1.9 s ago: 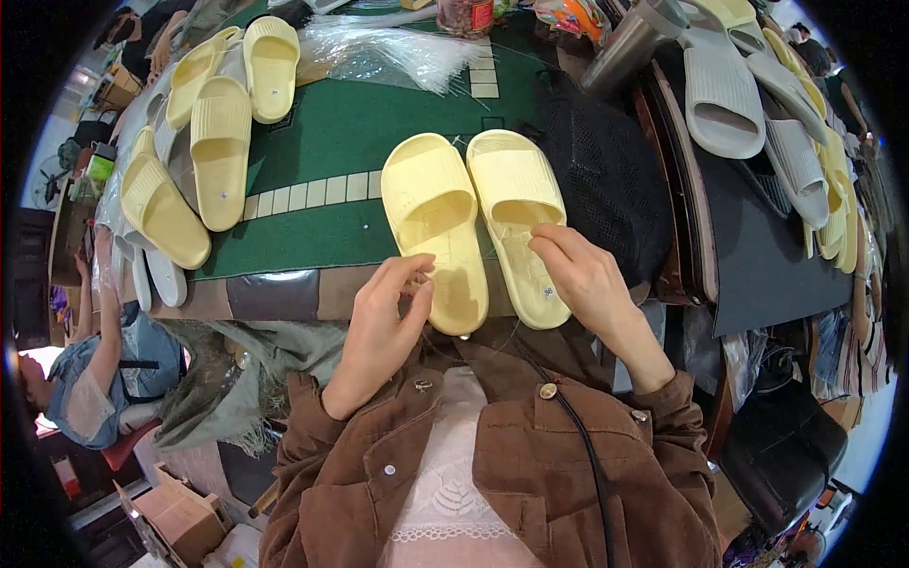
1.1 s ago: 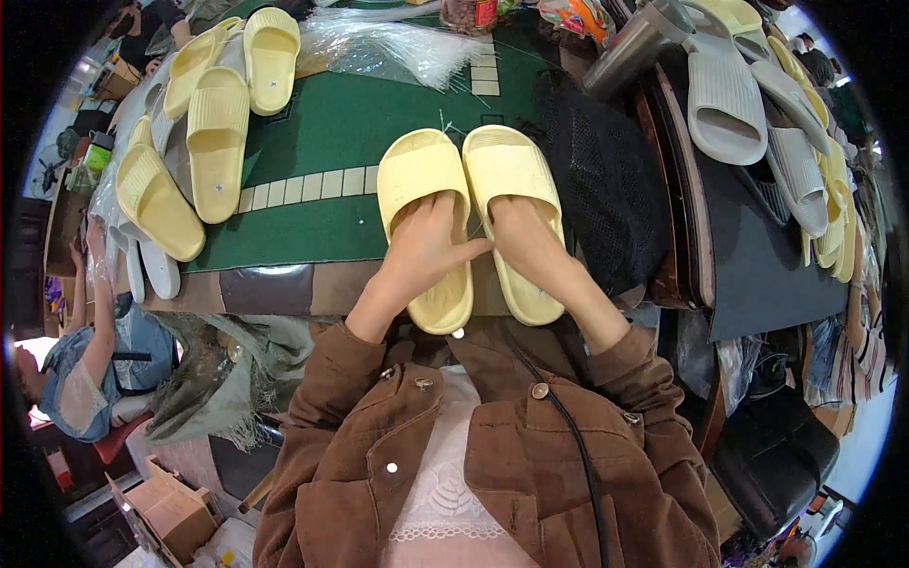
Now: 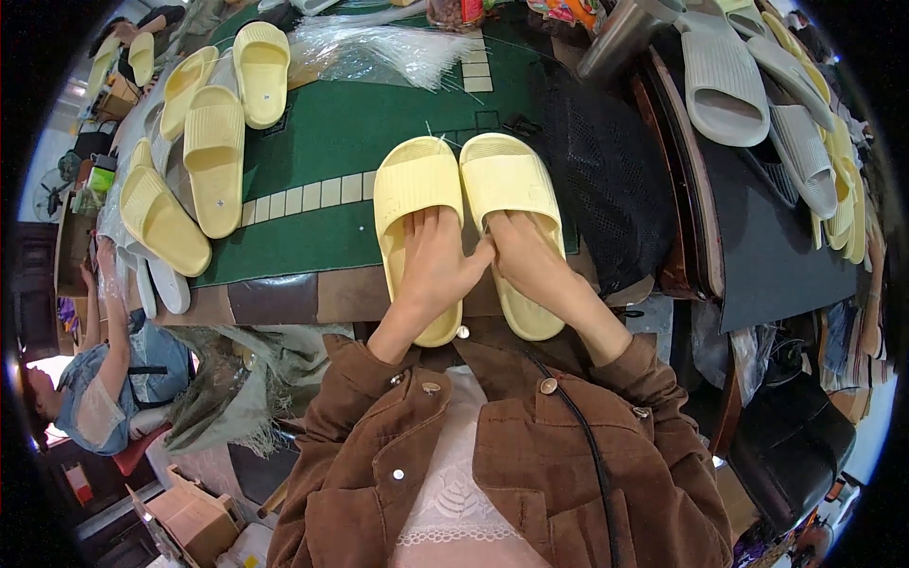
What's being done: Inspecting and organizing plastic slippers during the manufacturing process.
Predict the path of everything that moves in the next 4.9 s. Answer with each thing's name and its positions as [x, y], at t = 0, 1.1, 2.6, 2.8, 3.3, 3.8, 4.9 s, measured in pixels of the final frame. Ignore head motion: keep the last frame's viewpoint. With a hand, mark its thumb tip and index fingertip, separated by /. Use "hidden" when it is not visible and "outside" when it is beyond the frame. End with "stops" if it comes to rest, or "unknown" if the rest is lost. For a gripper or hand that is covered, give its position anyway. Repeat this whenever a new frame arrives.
yellow slipper (left foot): [420, 236] [421, 228] [418, 226] [415, 232] [407, 230] [403, 232] [387, 235]
yellow slipper (right foot): [514, 233] [493, 233] stops
thin clear plastic tie: hidden hidden [429, 131] [427, 131] [429, 132] [430, 134] [457, 116]
left hand: [492, 243]/[453, 206] [477, 210]/[452, 232] [463, 212]/[445, 209] [459, 215]/[443, 211] [457, 216]/[439, 201] [449, 222]/[437, 207] [451, 259]/[412, 211]
right hand: [495, 242]/[490, 222] [472, 137]/[471, 125] [441, 102]/[425, 104] [434, 109]/[420, 110] [429, 121]/[419, 120] [431, 107]/[417, 99] [439, 161]/[433, 126]

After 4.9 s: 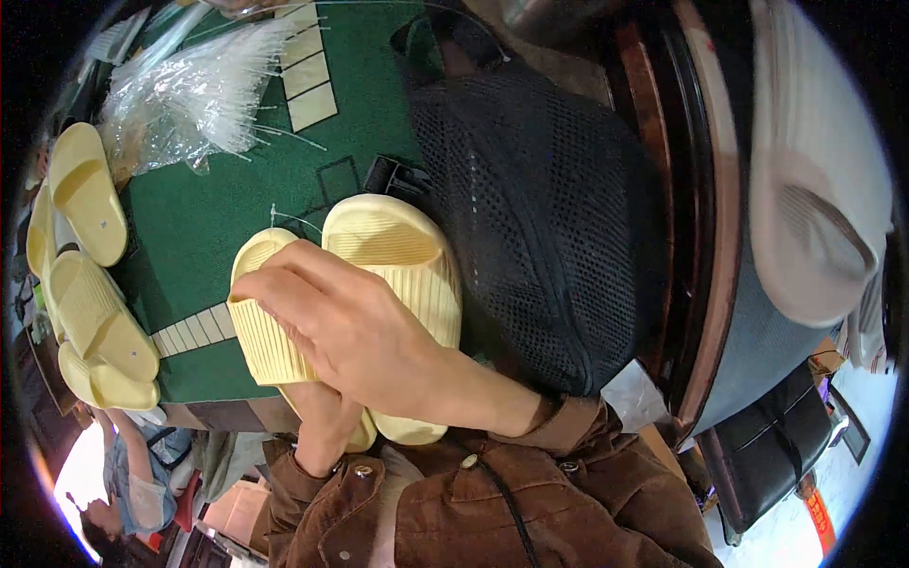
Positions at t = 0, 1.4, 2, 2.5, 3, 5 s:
yellow slipper (left foot): [287, 341] [262, 331] stops
left hand: [363, 350]/[302, 303] [274, 289]/[265, 277] [294, 262]/[294, 262] [295, 254]/[300, 241] [299, 242]/[298, 240] [251, 240]/[241, 222]
right hand: [281, 326]/[246, 289] [306, 277]/[263, 259] [312, 261]/[284, 234] [311, 257]/[278, 226] [313, 248]/[286, 218] [389, 233]/[363, 201]

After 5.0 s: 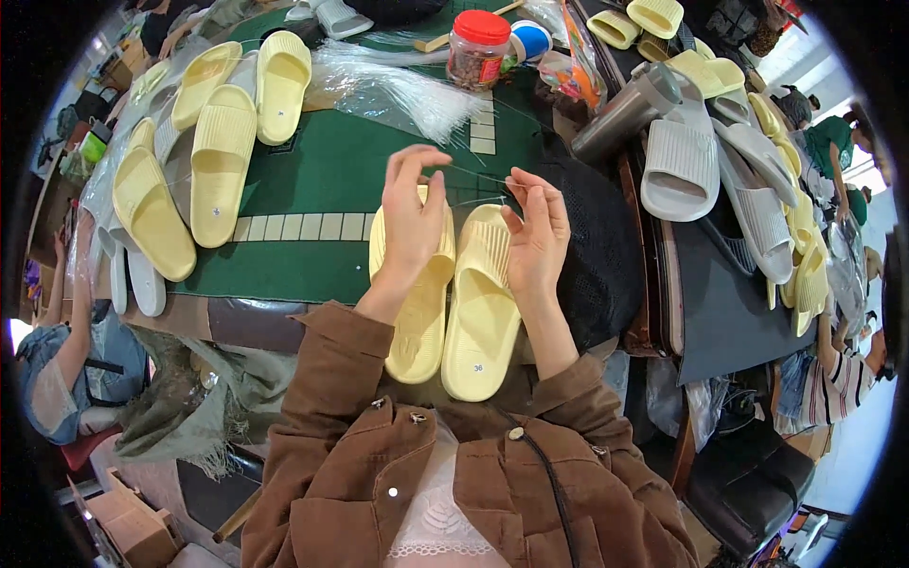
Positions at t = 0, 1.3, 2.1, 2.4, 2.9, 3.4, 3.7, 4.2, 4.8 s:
yellow slipper (left foot): [413, 284] [413, 284] [389, 257] [247, 134] [146, 150] [154, 143] stops
yellow slipper (right foot): [483, 298] [483, 298] [473, 274] [347, 123] [206, 103] stops
gray slipper (left foot): [680, 159] [683, 166] [736, 147] [791, 131] [836, 160] [419, 296] [427, 297] [411, 283] [349, 307]
gray slipper (right foot): [682, 106] [684, 110] [737, 65] [798, 70] hidden [431, 206] [432, 201] [491, 140] [470, 231]
thin clear plastic tie: [476, 175] [476, 196] hidden hidden hidden hidden hidden hidden hidden
left hand: [443, 176]/[448, 162] [443, 336]/[461, 296] [439, 294]/[442, 253] [299, 153]/[291, 115] [185, 130]/[178, 106] [348, 250]/[356, 209] [440, 337]/[446, 273] [382, 333]/[420, 308] [302, 291]/[316, 231]
right hand: [537, 190]/[528, 176] [683, 192]/[711, 135] [738, 167]/[770, 126] [786, 154]/[819, 142] [818, 198]/[862, 186] [430, 363]/[453, 259] [490, 213]/[514, 178] [529, 153]/[552, 121] [501, 214]/[502, 185]

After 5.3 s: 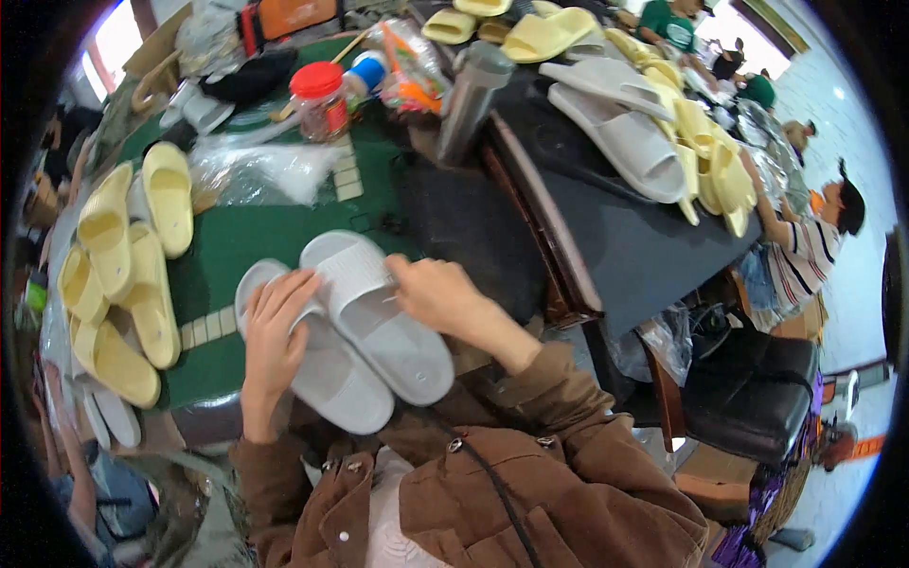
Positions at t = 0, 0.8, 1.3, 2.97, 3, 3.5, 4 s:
gray slipper (left foot): [313, 349] [323, 345] [305, 350] [326, 342] stops
gray slipper (right foot): [375, 315] [396, 306] stops
thin clear plastic tie: hidden [409, 261] [479, 375] [408, 326] [402, 323] [352, 215] [360, 213]
left hand: [295, 325]/[315, 280] [336, 317]/[361, 275] [405, 377]/[408, 348] [385, 364]/[331, 313] [389, 363]/[331, 311] [395, 326]/[341, 289] [394, 328]/[346, 303]
right hand: [401, 288]/[404, 269] [443, 282]/[416, 265] [434, 370]/[398, 379] [427, 327]/[420, 317] [421, 327]/[416, 318] [376, 295]/[380, 301] [378, 296]/[381, 301]

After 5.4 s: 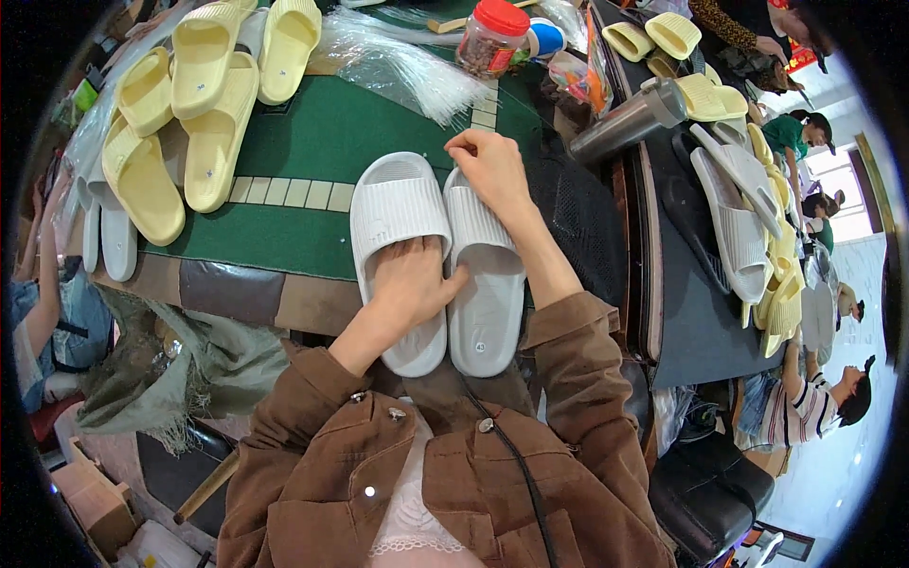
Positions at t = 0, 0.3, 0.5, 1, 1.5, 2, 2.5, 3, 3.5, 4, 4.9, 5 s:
thin clear plastic tie: [447, 151] [420, 158] [428, 154] [456, 145] [458, 146] [457, 145] [459, 149] [453, 154] [447, 154] [445, 152] [433, 139] [436, 137]
left hand: [461, 271]/[426, 244] [458, 269]/[425, 243] [458, 269]/[424, 245] [448, 153]/[447, 145] [456, 151]/[453, 151] [451, 144]/[448, 143] [452, 147]/[450, 150] [446, 154]/[448, 161] [441, 155]/[438, 164] [437, 153]/[431, 162] [419, 128]/[426, 117] [422, 130]/[430, 116]
right hand: [454, 149]/[451, 146] [427, 158]/[425, 158] [433, 151]/[429, 151] [471, 145]/[462, 138] [472, 152]/[465, 142] [470, 154]/[466, 148] [468, 157]/[466, 151] [463, 156]/[462, 153] [458, 158]/[456, 155] [458, 157]/[457, 152] [706, 252]/[716, 237] [737, 276]/[752, 265]

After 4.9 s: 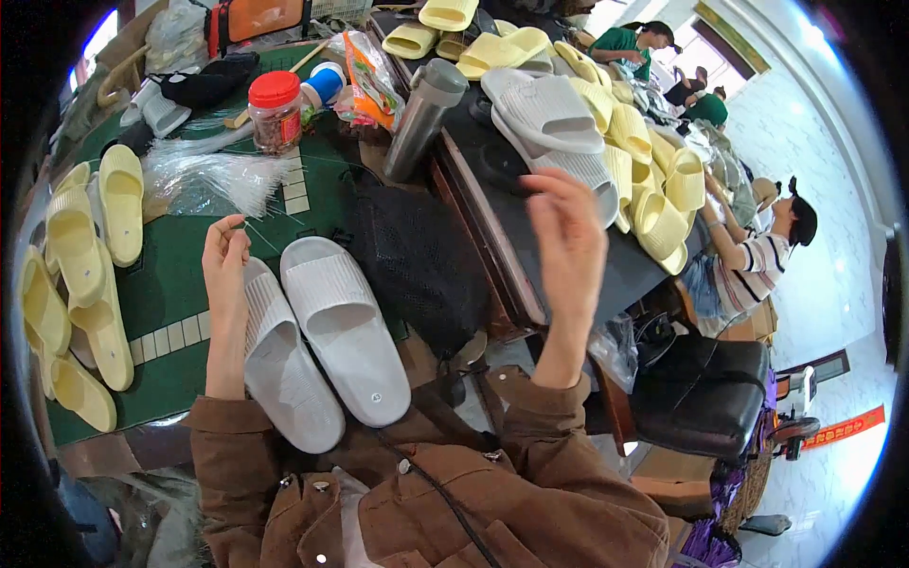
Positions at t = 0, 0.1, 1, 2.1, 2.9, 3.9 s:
gray slipper (left foot): [284, 358] [284, 358] [284, 358] [274, 351] [170, 352] [73, 337]
gray slipper (right foot): [342, 329] [342, 329] [342, 329] [342, 329] [226, 335] [104, 304]
stacked pair of gray slippers: [550, 136] [550, 136] [552, 122] [579, 173] [610, 189] [616, 189]
left hand: [240, 232]/[243, 218] [243, 232]/[245, 216] [247, 234]/[252, 220] [329, 414]/[330, 369] [227, 363]/[195, 344] [94, 306]/[80, 300]
right hand: [532, 204]/[536, 183] [591, 203]/[601, 183] [605, 186]/[602, 150] [618, 266]/[626, 228] [619, 259]/[641, 243] [618, 256]/[643, 242]

